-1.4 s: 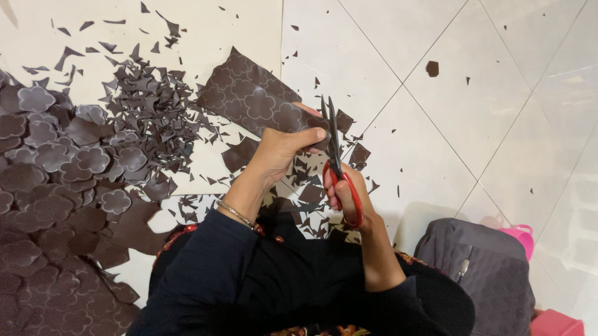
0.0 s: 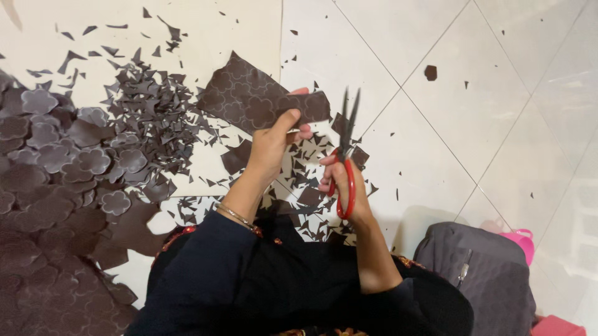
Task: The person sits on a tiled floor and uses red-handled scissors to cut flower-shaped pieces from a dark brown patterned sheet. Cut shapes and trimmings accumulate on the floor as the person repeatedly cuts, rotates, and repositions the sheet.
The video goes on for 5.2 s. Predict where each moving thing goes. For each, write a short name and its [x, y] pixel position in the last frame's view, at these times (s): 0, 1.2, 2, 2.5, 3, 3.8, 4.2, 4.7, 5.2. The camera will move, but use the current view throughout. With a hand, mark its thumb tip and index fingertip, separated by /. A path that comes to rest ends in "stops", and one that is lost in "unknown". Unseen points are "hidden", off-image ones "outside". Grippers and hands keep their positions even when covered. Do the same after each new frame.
red-handled scissors: [343, 157] [326, 170] [329, 170] [329, 170] [330, 170] [356, 154] [350, 154] [377, 154] [334, 159]
small dark brown patterned piece: [294, 110] [300, 118] [302, 119] [302, 119] [301, 120] [303, 127] [311, 132] [334, 150] [304, 108]
left hand: [296, 111]/[304, 94] [317, 120]/[314, 96] [317, 121]/[315, 99] [316, 121]/[315, 98] [316, 121]/[315, 99] [328, 134]/[321, 114] [323, 139]/[323, 133] [327, 157]/[333, 155] [298, 113]/[300, 113]
right hand: [338, 161]/[324, 164] [330, 180]/[311, 182] [339, 182]/[317, 188] [335, 180]/[320, 190] [337, 179]/[323, 192] [350, 162]/[335, 166] [363, 161]/[326, 168] [352, 157]/[351, 160] [335, 167]/[317, 162]

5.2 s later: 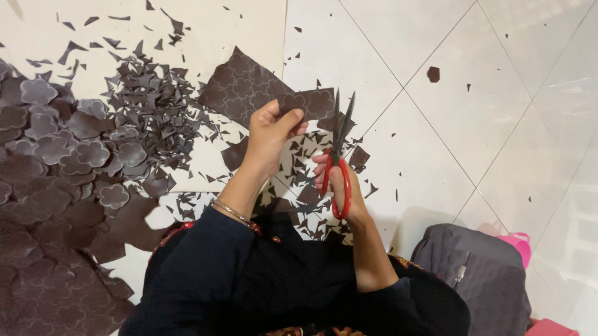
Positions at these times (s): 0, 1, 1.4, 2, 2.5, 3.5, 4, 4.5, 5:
red-handled scissors: [335, 157] [327, 164] stops
small dark brown patterned piece: [306, 105] [318, 119] [317, 118] [319, 117] [320, 118] [321, 119] [319, 118] [316, 116] [312, 115]
left hand: [299, 110]/[302, 110] [319, 126]/[318, 108] [319, 125]/[319, 108] [319, 127]/[322, 103] [321, 129]/[322, 101] [323, 129]/[321, 102] stops
right hand: [336, 165]/[318, 160] [336, 181]/[308, 176] [337, 184]/[308, 175] [336, 185]/[309, 174] [342, 188]/[310, 178] [346, 186]/[314, 184] [344, 185]/[316, 184] [343, 181]/[320, 188] [341, 178]/[320, 188]

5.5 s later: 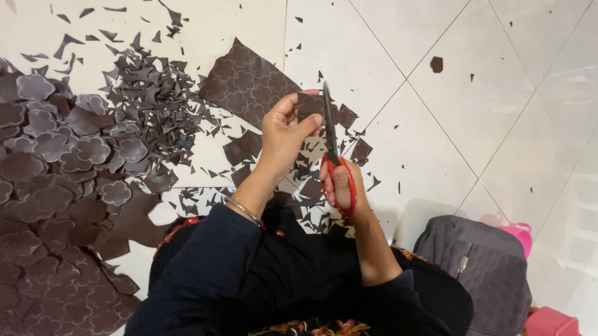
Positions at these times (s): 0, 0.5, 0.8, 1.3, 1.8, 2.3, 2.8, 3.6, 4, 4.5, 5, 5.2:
small dark brown patterned piece: [311, 106] [312, 108] [315, 113] [317, 113] [316, 112] [314, 112] [314, 113] [320, 119] stops
left hand: [319, 116]/[316, 95] [317, 119]/[317, 99] [321, 124]/[320, 100] [324, 125]/[323, 101] [322, 124]/[322, 99] [320, 121]/[321, 97] [320, 123]/[318, 89] [326, 129]/[326, 96] stops
right hand: [343, 166]/[323, 178] [335, 170]/[316, 162] [341, 170]/[317, 162] [349, 174]/[322, 171] [348, 173]/[330, 179] [349, 171]/[333, 182] [338, 173]/[320, 158] [348, 176]/[317, 160] [349, 175]/[317, 162] [353, 177]/[327, 177] [362, 177]/[319, 174] [367, 180]/[326, 179]

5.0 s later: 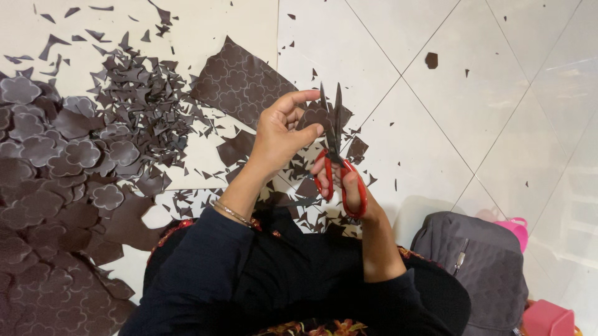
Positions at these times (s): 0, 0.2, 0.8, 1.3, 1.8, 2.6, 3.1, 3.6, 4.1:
red-handled scissors: [334, 156] [334, 157] [329, 158] [329, 157] [333, 159] [331, 158] [328, 154] [342, 147] [357, 145]
small dark brown patterned piece: [314, 117] [314, 117] [311, 116] [310, 115] [311, 115] [313, 120] [302, 113] [311, 119] [332, 147]
left hand: [320, 127]/[320, 94] [319, 128]/[319, 95] [322, 122]/[315, 96] [322, 125]/[316, 94] [322, 126]/[318, 96] [323, 129]/[321, 96] [313, 119]/[311, 100] [311, 125]/[303, 111] [325, 139]/[328, 136]
right hand: [356, 175]/[314, 172] [361, 178]/[321, 178] [348, 175]/[309, 168] [348, 177]/[311, 170] [353, 178]/[321, 180] [353, 181]/[318, 177] [332, 170]/[311, 155] [328, 156]/[326, 150] [338, 154]/[339, 152]

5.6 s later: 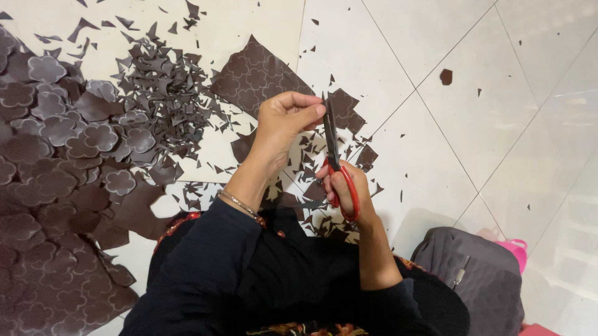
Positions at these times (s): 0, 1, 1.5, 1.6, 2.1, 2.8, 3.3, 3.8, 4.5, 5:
red-handled scissors: [335, 164] [336, 171] [332, 172] [333, 171] [327, 171] [331, 167] [326, 166] [321, 169] [327, 168] [326, 168]
small dark brown patterned piece: [340, 104] [346, 112] [353, 122] [354, 122] [347, 116] [348, 110] [347, 116] [340, 111] [346, 121] [345, 119]
left hand: [322, 107]/[320, 102] [326, 121]/[319, 119] [328, 117]/[320, 117] [329, 117]/[322, 117] [325, 118]/[317, 117] [331, 115]/[327, 115] [327, 112]/[322, 113] [320, 107]/[316, 109] [327, 109]/[325, 109] [322, 107]/[323, 107]
right hand: [335, 171]/[322, 176] [348, 184]/[318, 186] [347, 184]/[312, 185] [346, 185]/[312, 183] [338, 182]/[305, 182] [347, 174]/[307, 179] [332, 174]/[307, 177] [333, 179]/[302, 184] [343, 174]/[304, 179] [337, 174]/[308, 180]

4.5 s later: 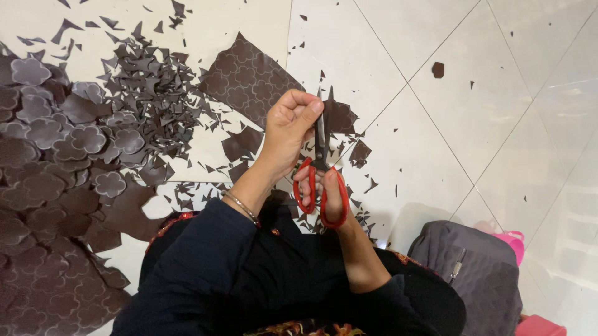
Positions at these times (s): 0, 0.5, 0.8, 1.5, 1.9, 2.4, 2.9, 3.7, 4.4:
red-handled scissors: [320, 164] [320, 164] [322, 163] [320, 165] [320, 165] [320, 165] [317, 162] [353, 144] [368, 153]
small dark brown patterned piece: [337, 116] [336, 114] [337, 113] [338, 111] [338, 113] [335, 112] [324, 118] [328, 135] [331, 150]
left hand: [318, 104]/[316, 104] [313, 103]/[314, 103] [313, 104]/[314, 105] [314, 108]/[316, 108] [314, 110]/[315, 110] [313, 110]/[314, 109] [301, 106]/[300, 100] [289, 130]/[295, 123] [337, 145]/[334, 148]
right hand: [336, 170]/[298, 177] [331, 170]/[302, 177] [341, 167]/[298, 181] [328, 170]/[301, 179] [331, 169]/[304, 183] [333, 168]/[310, 187] [325, 166]/[300, 179] [362, 149]/[326, 161] [341, 158]/[335, 156]

